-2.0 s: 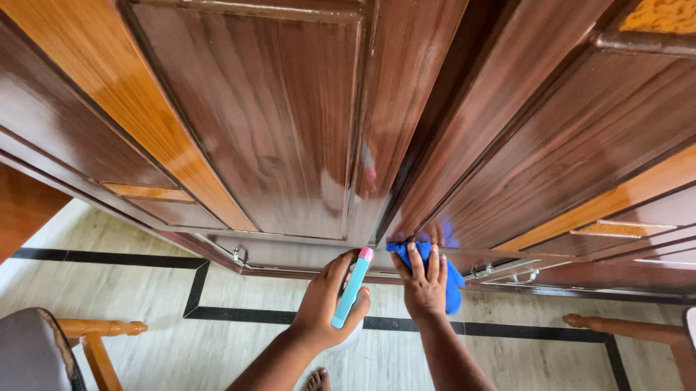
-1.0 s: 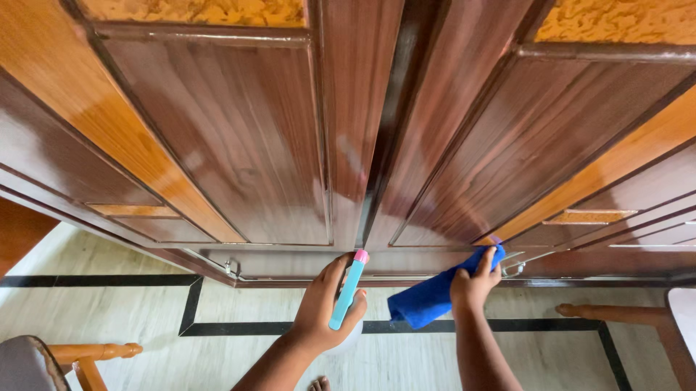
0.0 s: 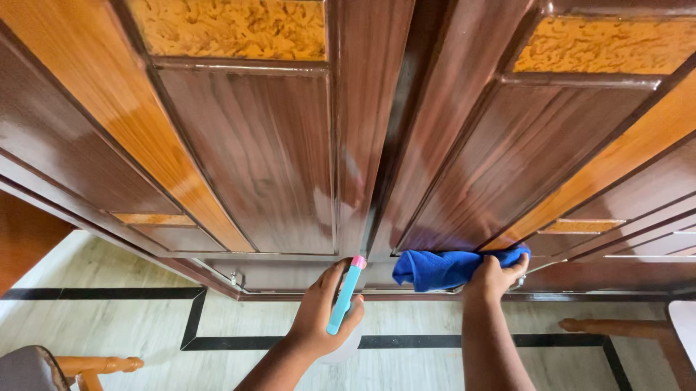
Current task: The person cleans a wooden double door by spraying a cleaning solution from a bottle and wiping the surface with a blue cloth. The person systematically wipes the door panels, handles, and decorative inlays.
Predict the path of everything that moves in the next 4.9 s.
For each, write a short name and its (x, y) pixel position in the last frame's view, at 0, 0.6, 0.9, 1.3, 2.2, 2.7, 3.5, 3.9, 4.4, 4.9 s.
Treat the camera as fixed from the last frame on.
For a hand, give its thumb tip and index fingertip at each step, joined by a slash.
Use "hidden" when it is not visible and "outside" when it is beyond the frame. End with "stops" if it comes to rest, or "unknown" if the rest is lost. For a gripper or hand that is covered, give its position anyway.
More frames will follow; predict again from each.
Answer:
white spray bottle with blue and pink trigger: (341, 327) (341, 325) (346, 326) (355, 333) (356, 332) (398, 341) (486, 333) (506, 328) (544, 338) (531, 340)
blue cloth: (455, 268) (443, 243) (463, 240) (512, 249) (457, 254) (567, 274) (479, 296) (555, 300) (546, 267) (550, 268)
left hand: (360, 301)/(355, 261) (359, 298)/(351, 258) (365, 296)/(359, 255) (379, 301)/(372, 259) (380, 296)/(371, 250) (421, 305)/(411, 258) (503, 311)/(492, 267) (525, 309)/(521, 269) (565, 312)/(559, 266) (554, 304)/(548, 257)
right hand: (488, 254)/(525, 246) (411, 252)/(429, 225) (446, 251)/(440, 234) (533, 238)/(597, 210) (425, 265)/(398, 244) (525, 288)/(489, 264) (479, 293)/(469, 268) (561, 296)/(552, 265) (573, 259)/(606, 245) (558, 262)/(556, 245)

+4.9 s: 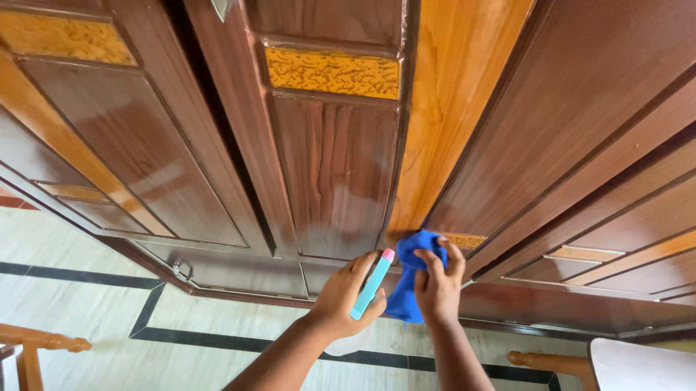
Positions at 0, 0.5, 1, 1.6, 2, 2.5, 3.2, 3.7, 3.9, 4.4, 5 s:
white spray bottle with blue and pink trigger: (352, 321) (347, 316) (332, 310) (309, 314) (302, 301) (284, 266) (259, 247) (60, 232) outside hidden hidden
blue cloth: (415, 272) (501, 234) (423, 249) (465, 247) (461, 180) (398, 196) (471, 49) (316, 145) (229, 88) hidden hidden
left hand: (382, 294)/(381, 252) (374, 283)/(371, 242) (359, 276)/(353, 238) (333, 273)/(322, 232) (326, 254)/(319, 215) (311, 240)/(307, 184) (278, 229)/(278, 183) (42, 144)/(3, 46) outside unknown
right hand: (426, 267)/(421, 251) (529, 217)/(579, 214) (400, 254)/(401, 238) (468, 235)/(494, 223) (459, 159)/(512, 138) (359, 204)/(327, 181) outside (304, 160)/(274, 155) (242, 97)/(207, 100) unknown

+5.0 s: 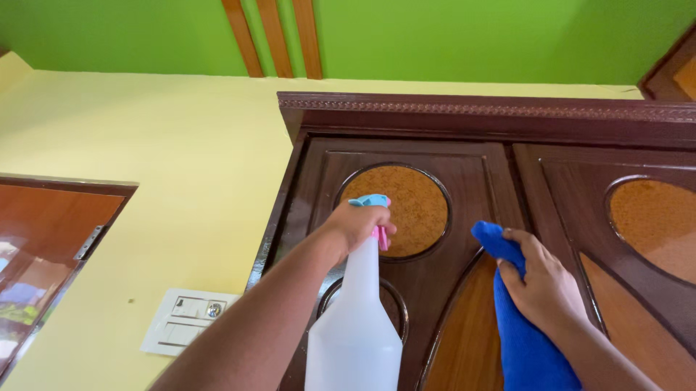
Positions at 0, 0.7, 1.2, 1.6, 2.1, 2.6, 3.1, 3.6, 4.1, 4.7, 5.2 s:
white spray bottle with blue and pink trigger: (357, 320) (300, 280) (310, 277) (333, 267) (318, 264) (313, 255) (315, 244) (331, 248) (311, 247) (339, 251) (339, 256)
blue cloth: (522, 317) (372, 276) (457, 244) (496, 236) (400, 236) (444, 212) (476, 199) (479, 194) (495, 187) (496, 181) (485, 185)
left hand: (383, 220)/(389, 209) (352, 181)/(355, 182) (358, 182)/(360, 176) (382, 177)/(389, 174) (369, 170)/(372, 168) (356, 159)/(357, 161) (357, 153)/(358, 151) (370, 153)/(372, 151) (357, 152)/(357, 150) (377, 154)/(377, 149) (380, 154)/(379, 152)
right hand: (505, 262)/(509, 235) (337, 225)/(343, 207) (438, 198)/(430, 177) (491, 190)/(485, 170) (380, 196)/(376, 183) (421, 175)/(413, 159) (463, 158)/(459, 146) (459, 157)/(448, 148) (479, 151)/(472, 138) (485, 151)/(477, 135) (461, 160)/(446, 145)

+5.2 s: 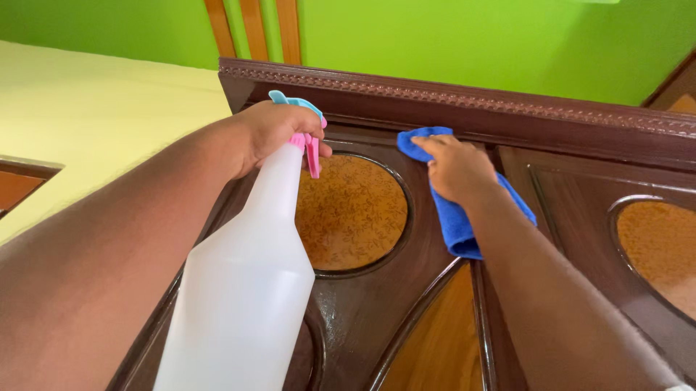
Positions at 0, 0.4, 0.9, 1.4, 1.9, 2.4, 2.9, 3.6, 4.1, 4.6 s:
white spray bottle with blue and pink trigger: (248, 269) (215, 262) (130, 227) (86, 223) (82, 209) (89, 215) (105, 227) (82, 214) (84, 252) (70, 259)
blue cloth: (462, 198) (477, 203) (390, 196) (287, 188) (387, 184) (288, 167) (274, 203) (358, 187) (283, 217) (415, 213)
left hand: (320, 128)/(325, 132) (282, 114)/(291, 119) (203, 86)/(224, 104) (160, 82)/(181, 99) (162, 76)/(181, 94) (164, 85)/(184, 99) (178, 95)/(198, 108) (169, 81)/(192, 99) (175, 102)/(195, 119) (170, 105)/(192, 119)
right hand: (435, 164)/(417, 144) (460, 169)/(442, 151) (369, 163)/(363, 142) (252, 156)/(252, 142) (369, 144)/(370, 131) (260, 136)/(257, 122) (236, 174)/(226, 160) (333, 151)/(334, 135) (232, 175)/(231, 159) (390, 175)/(378, 155)

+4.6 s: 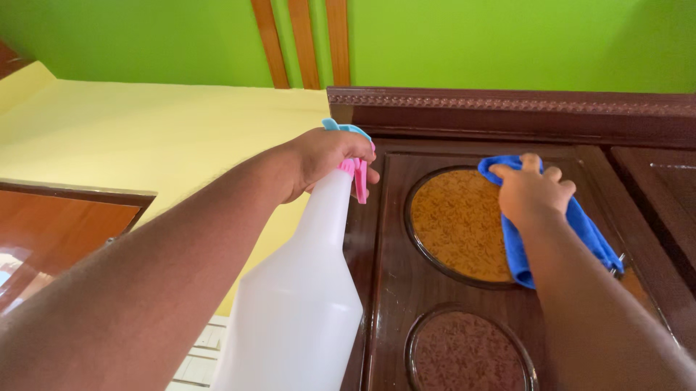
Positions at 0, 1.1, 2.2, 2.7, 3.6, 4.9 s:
white spray bottle with blue and pink trigger: (300, 291) (318, 325) (353, 334) (316, 330) (292, 324) (314, 303)
blue cloth: (541, 223) (541, 313) (623, 264) (519, 239) (464, 257) (468, 242)
left hand: (370, 154)/(372, 161) (387, 181)/(388, 187) (421, 200)/(423, 203) (379, 197)/(382, 198) (367, 181)/(369, 184) (382, 169)/(382, 174)
right hand: (511, 188)/(492, 169) (476, 287)/(436, 259) (572, 223)/(542, 203) (456, 210)/(440, 186) (407, 229)/(384, 211) (403, 218)/(385, 200)

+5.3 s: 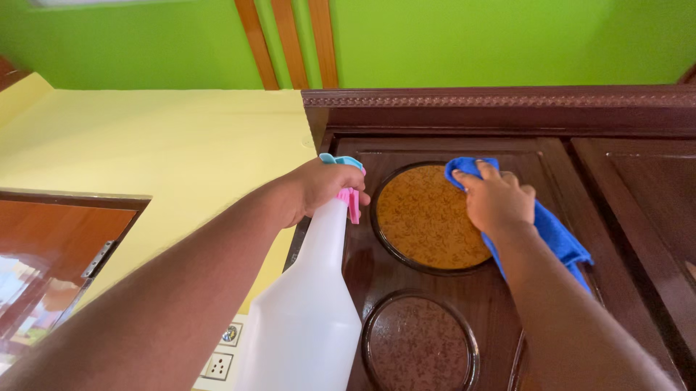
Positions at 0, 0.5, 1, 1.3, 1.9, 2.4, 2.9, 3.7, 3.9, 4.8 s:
white spray bottle with blue and pink trigger: (304, 306) (304, 314) (323, 313) (336, 317) (268, 336) (225, 366) outside outside outside outside
blue cloth: (524, 223) (584, 250) (560, 310) (599, 296) (577, 301) (409, 292) (381, 333) (412, 349) (399, 354) (379, 315)
left hand: (361, 183)/(365, 187) (360, 191)/(365, 189) (379, 181)/(383, 188) (388, 185)/(391, 188) (331, 206)/(339, 206) (289, 230)/(301, 230) (259, 259)/(286, 246) (283, 266)/(306, 256) (278, 264)/(301, 253) (263, 263)/(282, 255)
right hand: (472, 193)/(458, 174) (527, 209)/(513, 188) (485, 265)/(465, 237) (531, 245)/(512, 222) (517, 249)/(508, 222) (351, 252)/(344, 222) (321, 306)/(302, 278) (352, 297)/(344, 266) (335, 311)/(325, 278) (345, 253)/(345, 231)

